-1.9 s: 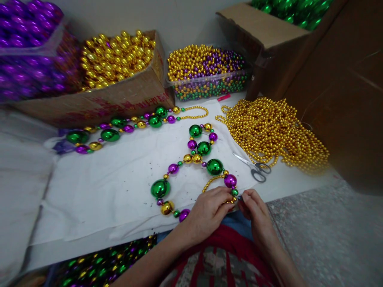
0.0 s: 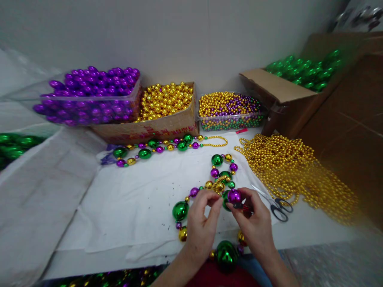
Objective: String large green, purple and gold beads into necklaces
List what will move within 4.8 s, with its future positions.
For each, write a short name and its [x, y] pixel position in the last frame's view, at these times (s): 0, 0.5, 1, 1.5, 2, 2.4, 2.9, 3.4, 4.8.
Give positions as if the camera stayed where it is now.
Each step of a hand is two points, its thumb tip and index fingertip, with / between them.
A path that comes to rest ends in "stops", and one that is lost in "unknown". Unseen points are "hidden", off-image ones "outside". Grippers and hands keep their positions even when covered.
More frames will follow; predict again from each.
large green, purple and gold bead necklace: [212, 199] [212, 201] [221, 200] [223, 201] [225, 199] stops
red lighter: [244, 209] [241, 218] [262, 206] [266, 207] [272, 215] [272, 219] [274, 216] [262, 217] [270, 201]
left hand: [221, 197]/[220, 195] [226, 196]/[225, 194] [248, 209]/[248, 208] [253, 206]/[252, 206] [257, 208]/[259, 208] [259, 209]/[259, 211] [258, 210]/[265, 210] [255, 205]/[257, 198] [244, 192]/[245, 186]
right hand: [231, 204]/[234, 193] [224, 217]/[230, 203] [251, 202]/[246, 197] [256, 205]/[257, 202] [262, 207]/[260, 204] [264, 211]/[260, 201] [264, 208]/[263, 202] [268, 205]/[257, 217] [273, 202]/[266, 200]

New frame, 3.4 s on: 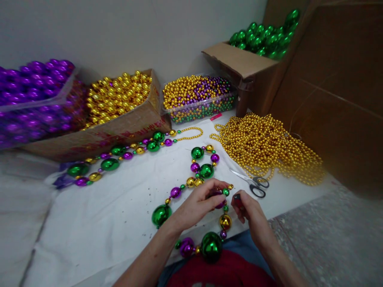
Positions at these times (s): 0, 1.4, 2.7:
red lighter: [239, 204] [245, 186] hidden
left hand: [226, 198]/[229, 188] [212, 188]/[215, 180] unknown
right hand: [241, 193]/[234, 206] [246, 188]/[241, 186] unknown

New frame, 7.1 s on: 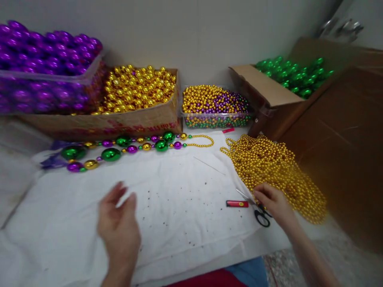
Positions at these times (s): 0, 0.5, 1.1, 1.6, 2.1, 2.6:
black-handled scissors: [257, 210] [256, 203] [250, 207] [221, 186] stops
left hand: [131, 196]/[121, 183] [221, 178]/[220, 177] [198, 189]/[199, 185] [207, 210]/[207, 204] [253, 219]/[254, 219] [275, 224]/[277, 229]
right hand: [254, 190]/[255, 195] [262, 213]/[259, 204] [257, 210]/[250, 200] [239, 190]/[235, 187] [278, 222]/[271, 221] [262, 278]/[254, 285]

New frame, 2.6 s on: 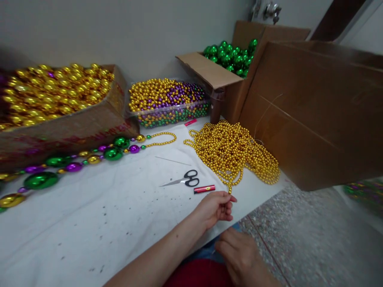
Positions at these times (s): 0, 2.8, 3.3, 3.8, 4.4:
short strand of small gold beads: hidden [177, 276] [162, 279] [165, 271] [163, 273]
left hand: [232, 198]/[234, 201] outside outside outside outside

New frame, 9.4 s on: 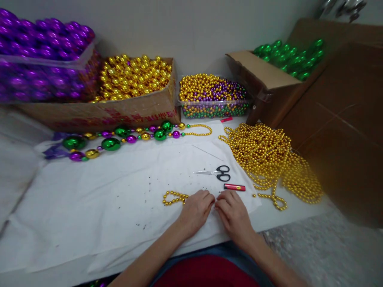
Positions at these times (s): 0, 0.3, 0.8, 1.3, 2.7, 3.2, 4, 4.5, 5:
left hand: [212, 202]/[214, 204] [210, 205]/[211, 208] [203, 190]/[207, 189] [209, 183]/[209, 184] [204, 157]/[203, 162] [212, 163]/[211, 167] [210, 165]/[208, 169] [202, 160]/[205, 157] [206, 165]/[208, 168]
right hand: [219, 206]/[213, 207] [248, 194]/[242, 192] [224, 189]/[223, 195] [205, 186]/[206, 196] [206, 155]/[209, 158] [217, 160]/[211, 156] [216, 166]/[211, 163] [218, 162]/[218, 164] [205, 176]/[199, 175]

